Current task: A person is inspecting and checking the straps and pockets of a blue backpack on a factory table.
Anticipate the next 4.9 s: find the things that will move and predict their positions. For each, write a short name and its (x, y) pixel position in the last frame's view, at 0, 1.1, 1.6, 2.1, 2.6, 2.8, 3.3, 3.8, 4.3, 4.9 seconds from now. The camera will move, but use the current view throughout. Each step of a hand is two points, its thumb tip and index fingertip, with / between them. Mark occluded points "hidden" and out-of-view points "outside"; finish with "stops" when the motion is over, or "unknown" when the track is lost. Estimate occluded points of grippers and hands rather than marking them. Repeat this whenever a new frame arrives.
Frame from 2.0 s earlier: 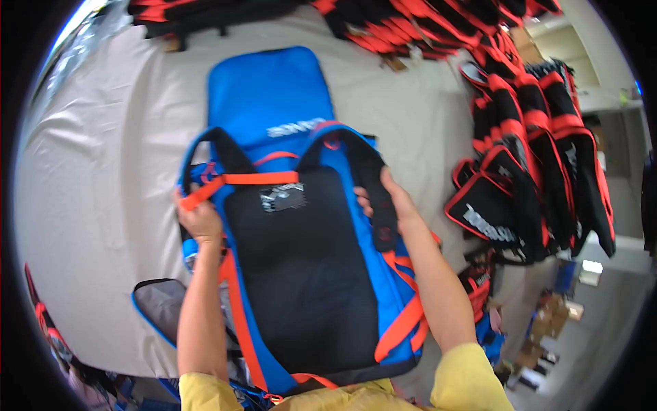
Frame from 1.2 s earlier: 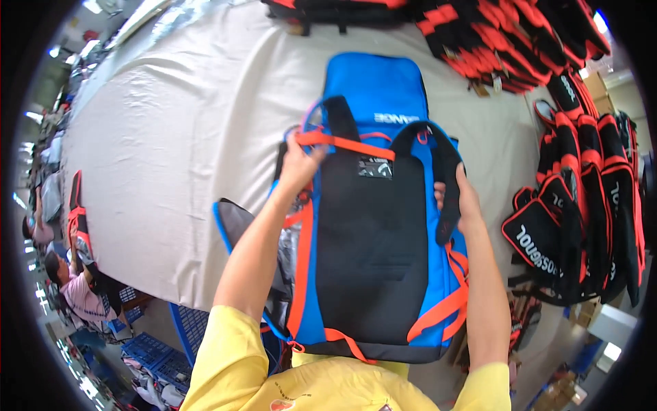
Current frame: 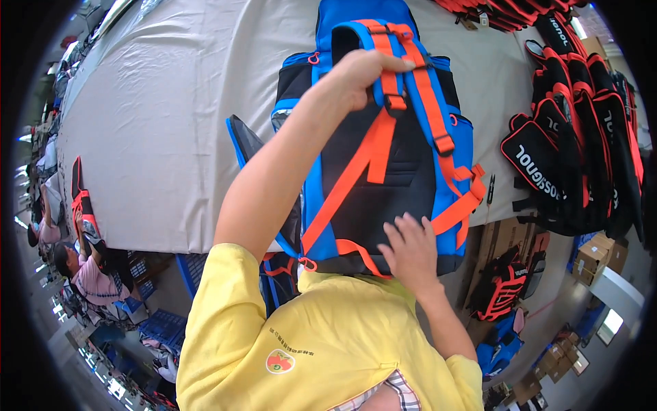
blue backpack with orange straps: (378, 154) (376, 157) (384, 158) (404, 167) (406, 170) (403, 178) (389, 173) (397, 204) (398, 216) (424, 195)
left hand: (412, 64)/(408, 62) (405, 78)/(403, 82) (389, 93)/(389, 89) (427, 128)/(447, 157) (417, 90)/(435, 107) (399, 133)/(379, 135) (345, 244)/(355, 230) (369, 267)/(371, 248) (376, 276)/(375, 249) (441, 226)/(444, 194)
right hand: (384, 247)/(388, 227) (321, 265)/(328, 276) (420, 212)/(424, 193) (436, 211)/(440, 201) (463, 240)/(460, 243) (503, 201)/(512, 190) (447, 227)/(456, 193) (482, 237)/(492, 216) (451, 284)/(458, 250) (592, 321)/(587, 300)

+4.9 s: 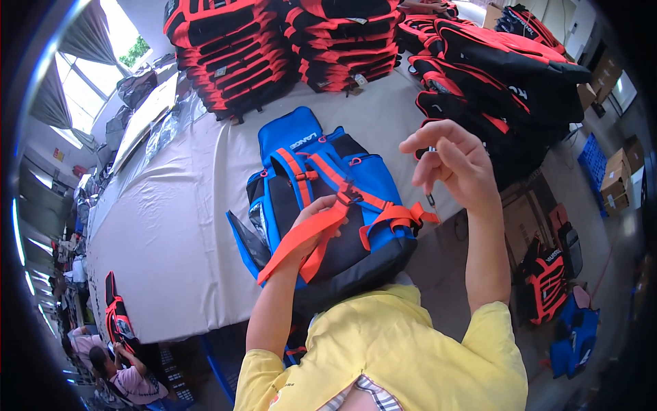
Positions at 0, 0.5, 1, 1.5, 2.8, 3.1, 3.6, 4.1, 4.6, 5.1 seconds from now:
blue backpack with orange straps: (331, 211) (331, 212) (331, 208) (314, 207) (313, 218) (325, 209) (325, 211) (330, 201) (322, 215) (328, 216)
left hand: (341, 219)/(343, 202) (300, 254)/(300, 241) (353, 236)/(348, 226) (264, 252)/(253, 242) (278, 249)/(286, 252) (276, 253)/(283, 255) (288, 258)/(266, 251) (380, 216)/(371, 207) (314, 223)/(300, 210) (322, 228)/(310, 217)
right hand: (457, 148)/(424, 146) (409, 221)/(411, 205) (333, 197)/(323, 171) (362, 239)/(364, 223) (333, 266)/(331, 255) (372, 264)/(365, 245) (498, 202)/(490, 147) (415, 162)/(391, 144) (372, 183)/(369, 180) (343, 175)/(348, 170)

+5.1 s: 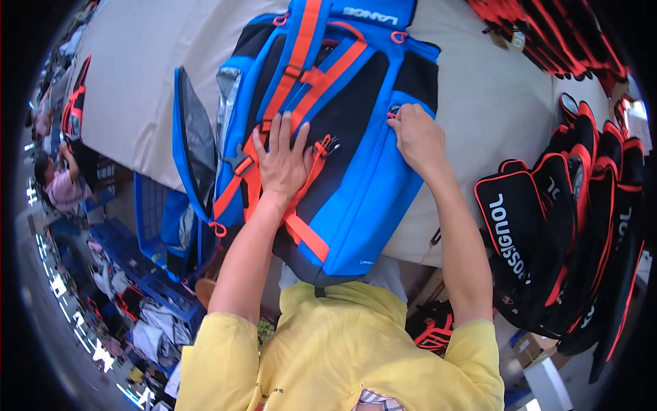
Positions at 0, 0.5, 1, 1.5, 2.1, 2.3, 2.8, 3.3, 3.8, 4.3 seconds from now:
blue backpack with orange straps: (326, 144) (320, 137) (321, 136) (320, 143) (347, 149) (346, 146) (323, 152) (331, 132) (323, 133) (318, 137)
left hand: (308, 148)/(306, 125) (303, 151)/(299, 128) (298, 152)/(296, 129) (292, 147)/(293, 124) (394, 173)/(375, 158) (380, 156)/(361, 148) (280, 120)/(305, 92) (379, 141)/(361, 142) (352, 277)/(360, 271) (350, 273)/(353, 273)
right hand: (390, 120)/(402, 120) (344, 241)/(351, 226) (390, 278)/(406, 248) (391, 273)/(411, 241) (414, 277)/(417, 277) (404, 288)/(406, 284) (366, 320)/(367, 319) (400, 279)/(405, 265) (427, 284)/(437, 267) (439, 274)/(441, 266)

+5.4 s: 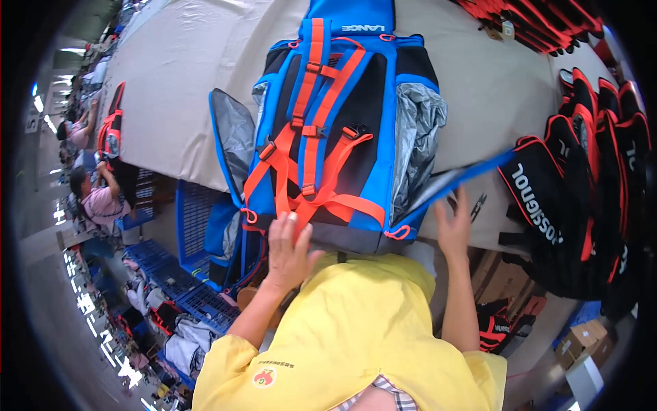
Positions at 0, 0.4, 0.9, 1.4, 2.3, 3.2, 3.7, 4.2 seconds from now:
blue backpack with orange straps: (339, 139) (348, 134) (361, 111) (299, 96) (340, 99) (346, 124) (329, 116) (348, 112)
left hand: (320, 251)/(311, 226) (319, 231)/(326, 202) (295, 172)/(298, 157) (303, 200)/(316, 196) (237, 112)/(227, 96) (267, 223)/(255, 188) (248, 174)/(276, 175) (297, 155)/(282, 143)
right hand: (436, 201)/(455, 180) (436, 187)/(440, 177) (367, 205)/(388, 192) (281, 178)/(256, 141) (419, 132)/(435, 101) (404, 240)/(408, 210) (348, 201)/(329, 167) (353, 212)/(322, 188)

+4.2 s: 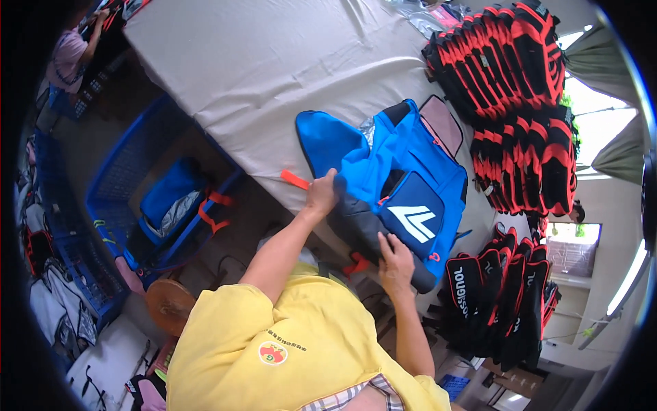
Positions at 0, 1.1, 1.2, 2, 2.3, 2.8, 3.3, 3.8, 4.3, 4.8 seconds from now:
blue backpack with orange straps: (398, 190) (388, 193) (387, 194) (391, 194) (391, 194) (391, 194) (391, 194) (387, 197) stops
left hand: (343, 192)/(335, 174) (340, 198)/(348, 181) (341, 197)/(348, 181) (345, 196)/(357, 179) (347, 197)/(358, 180) (350, 197)/(360, 181) (382, 248)/(394, 239) (385, 235)/(389, 235) stops
right hand: (384, 260)/(380, 235) (400, 252)/(410, 243) (400, 253)/(409, 243) (381, 258)/(385, 255) (382, 254)/(384, 255) (346, 287)/(348, 286) (383, 261)/(387, 258) (382, 251)/(384, 257) (412, 277)/(409, 281) (421, 290)/(418, 293)

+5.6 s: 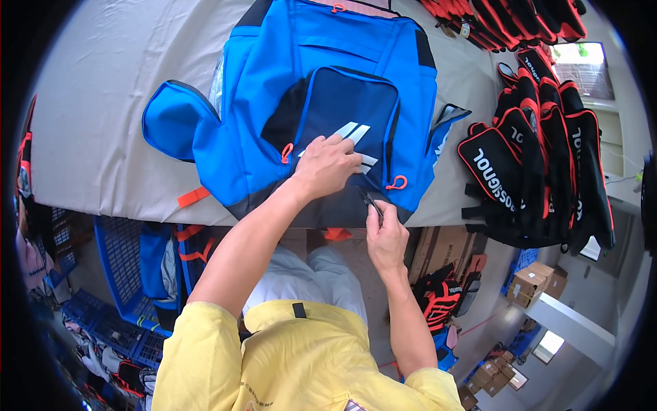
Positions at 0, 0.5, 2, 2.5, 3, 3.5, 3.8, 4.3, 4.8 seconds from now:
small black thread snips: (373, 204) (372, 201) (354, 204) (372, 207) (361, 204) (349, 204) (410, 214) (384, 111) (375, 110)
left hand: (356, 170)/(352, 166) (356, 169)/(352, 165) (356, 170)/(350, 162) (356, 170)/(350, 163) (356, 169)/(349, 162) (355, 169)/(348, 162) (355, 170)/(348, 162) (351, 170)/(346, 165) (333, 201)/(343, 191)
right hand: (371, 208)/(376, 204) (370, 204)/(374, 199) (348, 207)/(356, 203) (368, 210)/(373, 208) (354, 210)/(362, 205) (349, 217)/(356, 206) (404, 221)/(404, 207) (380, 128)/(386, 112) (375, 127)/(381, 112)

